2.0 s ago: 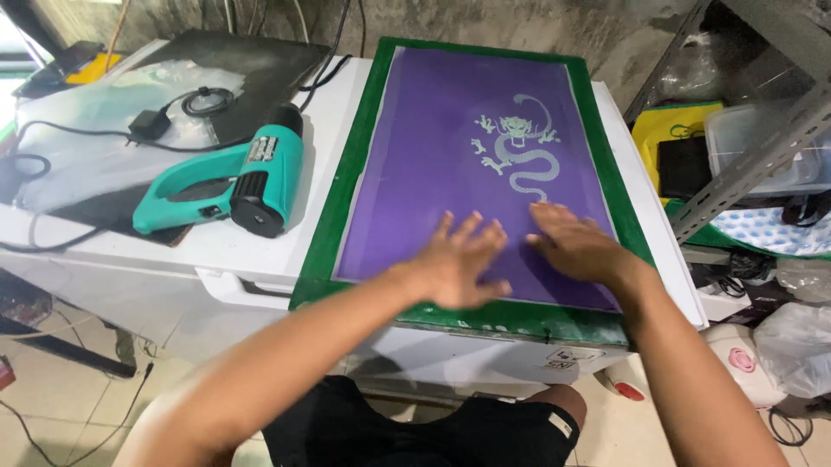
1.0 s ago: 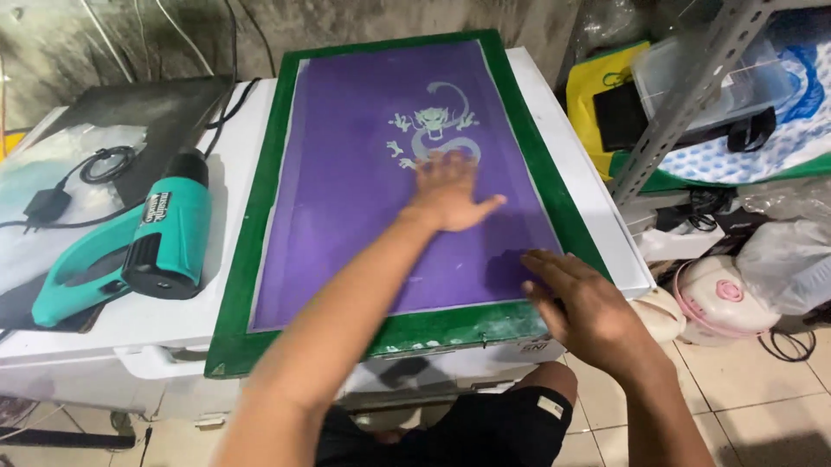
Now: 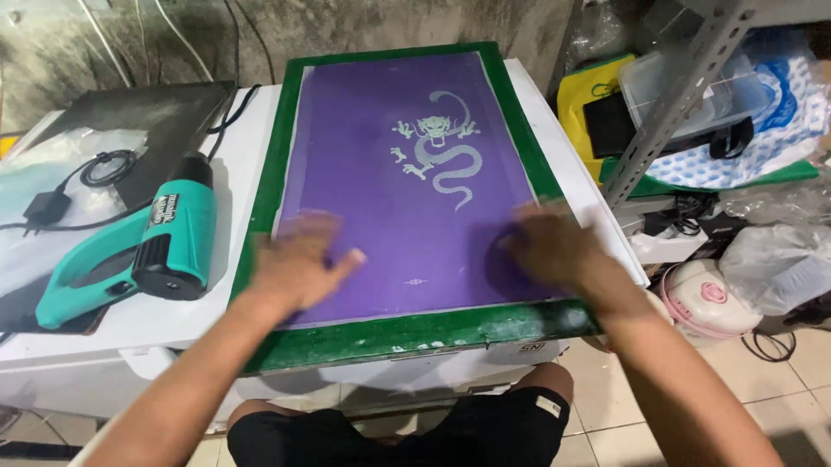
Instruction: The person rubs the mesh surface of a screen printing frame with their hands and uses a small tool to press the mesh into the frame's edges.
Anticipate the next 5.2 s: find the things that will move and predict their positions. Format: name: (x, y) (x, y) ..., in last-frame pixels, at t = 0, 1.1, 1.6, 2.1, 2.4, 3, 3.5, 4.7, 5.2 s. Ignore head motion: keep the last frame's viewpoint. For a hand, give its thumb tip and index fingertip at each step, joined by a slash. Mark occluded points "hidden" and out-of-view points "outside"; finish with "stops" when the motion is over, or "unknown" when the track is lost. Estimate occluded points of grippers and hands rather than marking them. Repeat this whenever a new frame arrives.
screen printing frame with purple dragon mesh: (409, 179) (397, 178) (395, 176) (403, 176) (397, 176) (388, 177) (398, 181) (403, 104) (336, 81)
left hand: (362, 259)/(338, 224) (406, 227)/(404, 194) (491, 247)/(491, 223) (447, 164)/(443, 140) (311, 142)/(286, 133) (382, 273)/(388, 229) (281, 378)/(262, 313) (285, 309)/(270, 243) (316, 266)/(274, 208)
right hand: (506, 237)/(508, 224) (455, 210)/(453, 192) (477, 162)/(478, 145) (451, 188)/(459, 164) (453, 192)/(464, 164) (429, 261)/(418, 224) (609, 268)/(605, 259) unknown

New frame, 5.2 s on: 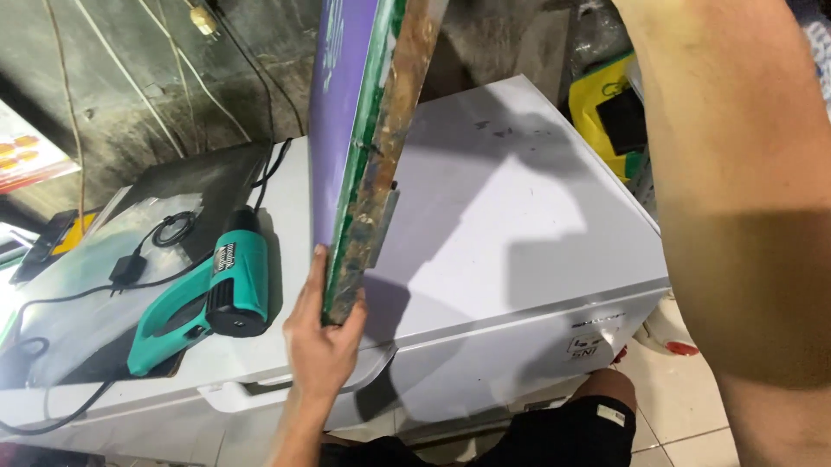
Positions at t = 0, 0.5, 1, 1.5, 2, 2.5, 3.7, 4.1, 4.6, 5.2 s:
screen printing frame with purple dragon mesh: (357, 130) (239, 179) (206, 80) (198, 80) (200, 114) (206, 143) (197, 137) (197, 125) (178, 128) (164, 119)
left hand: (357, 297)/(316, 249) (306, 327)/(292, 315) (307, 397)/(270, 360) unknown

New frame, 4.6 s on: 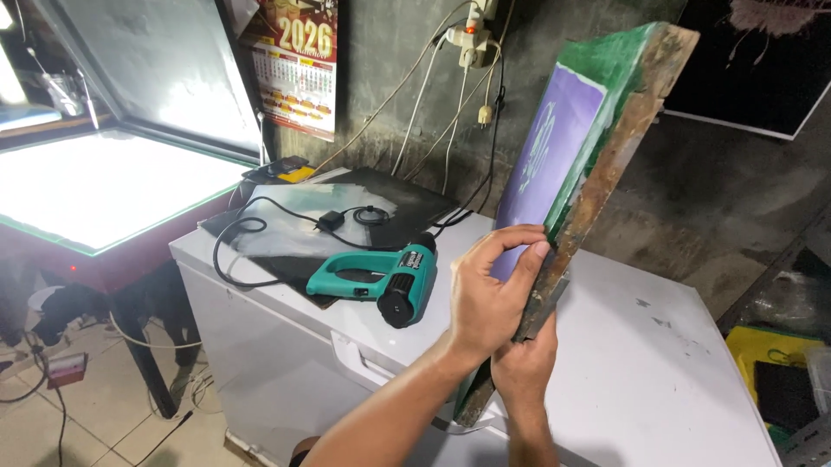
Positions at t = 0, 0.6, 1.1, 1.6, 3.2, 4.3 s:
screen printing frame with purple dragon mesh: (571, 188) (570, 181) (561, 180) (552, 180) (593, 215) (636, 231)
left hand: (547, 241)/(545, 237) (513, 238)/(521, 254) (500, 235)/(492, 214) (607, 235)/(562, 159) (641, 150)/(602, 68) (594, 208)/(552, 156)
right hand: (494, 302)/(524, 281) (494, 306)/(524, 282) (491, 309)/(523, 281) (521, 325)/(528, 301) unknown

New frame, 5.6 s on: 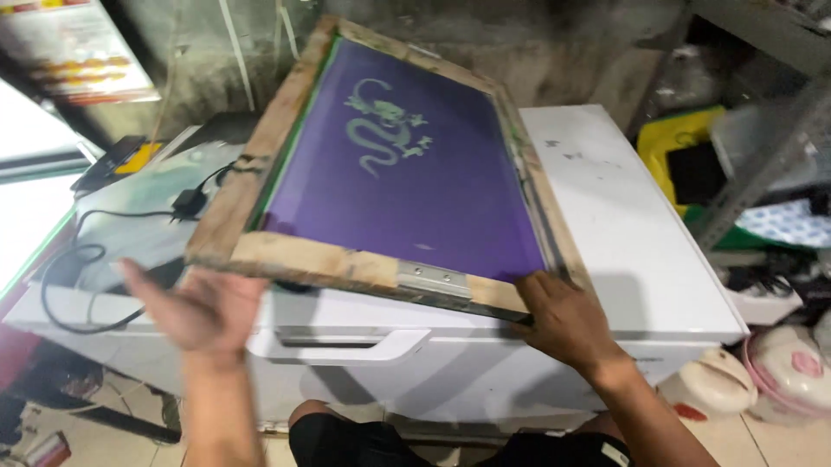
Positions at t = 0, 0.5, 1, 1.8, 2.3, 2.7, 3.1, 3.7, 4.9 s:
screen printing frame with purple dragon mesh: (405, 166) (422, 177) (449, 184) (431, 200) (430, 209) stops
left hand: (124, 258)/(233, 192) (252, 184)/(282, 225) (314, 230)/(282, 230) (316, 268)/(292, 265) (316, 281)/(293, 289) (315, 287)/(289, 279) (321, 285)/(295, 287) (409, 257)/(388, 230) (430, 282)/(427, 252)
right hand: (504, 325)/(514, 284) (509, 334)/(519, 302) (533, 337)/(547, 305) (547, 334)/(561, 312) (530, 345)/(545, 315) (524, 342)/(541, 312) (528, 363)/(536, 308) (496, 277)/(490, 259) (469, 291)/(462, 249)

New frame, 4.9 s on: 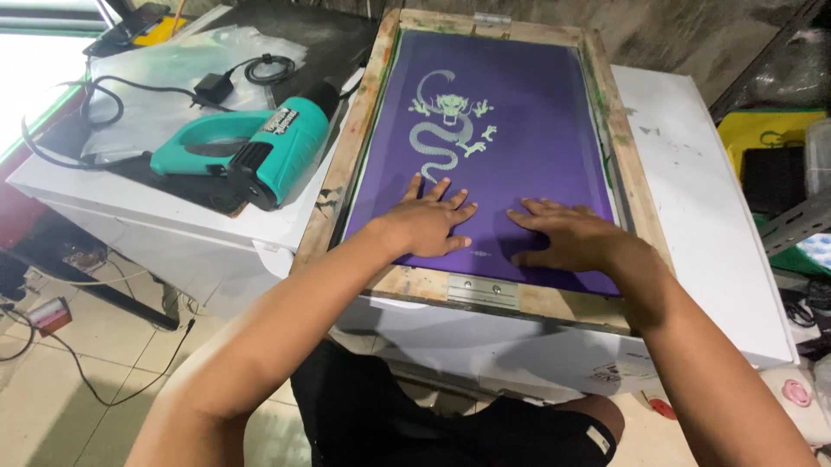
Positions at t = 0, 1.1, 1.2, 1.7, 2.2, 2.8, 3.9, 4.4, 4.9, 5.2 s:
left hand: (471, 239)/(471, 206) (433, 323)/(421, 269) (438, 320)/(424, 270) (392, 313)/(407, 266) (391, 302)/(408, 273) (402, 302)/(407, 281) (408, 307)/(409, 298) (417, 301)/(408, 308) (466, 314)/(468, 282) (466, 313)/(463, 294)
right hand: (511, 257)/(509, 210) (521, 333)/(547, 285) (510, 331)/(537, 285) (498, 321)/(527, 289) (499, 322)/(529, 286) (486, 321)/(503, 282) (481, 318)/(501, 283) (479, 316)/(500, 283) (481, 314)/(500, 282) (488, 313)/(501, 290)

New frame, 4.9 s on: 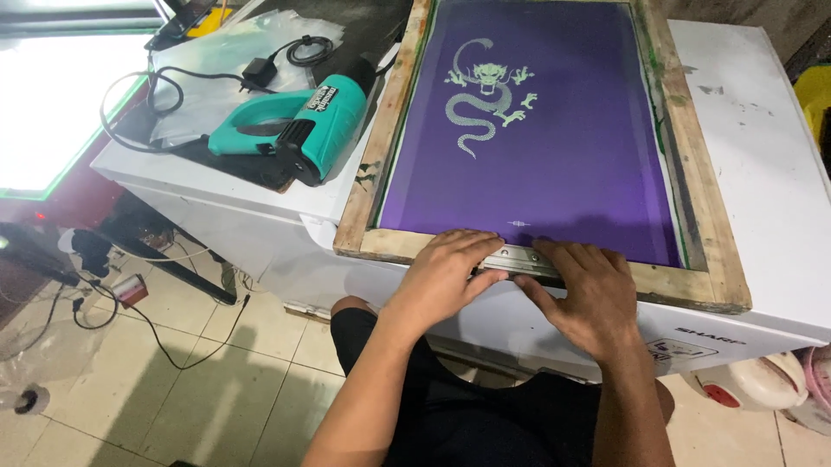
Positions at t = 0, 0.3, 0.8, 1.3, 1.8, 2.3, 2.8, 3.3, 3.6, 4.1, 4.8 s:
left hand: (502, 275)/(504, 244) (502, 275)/(499, 256) (504, 274)/(505, 257) (502, 307)/(497, 250) (473, 322)/(454, 248) (418, 279)/(381, 228) (441, 253)/(408, 220) (477, 213)/(444, 184) (484, 185)/(436, 151) (476, 145)/(436, 118) (606, 232)/(613, 204)

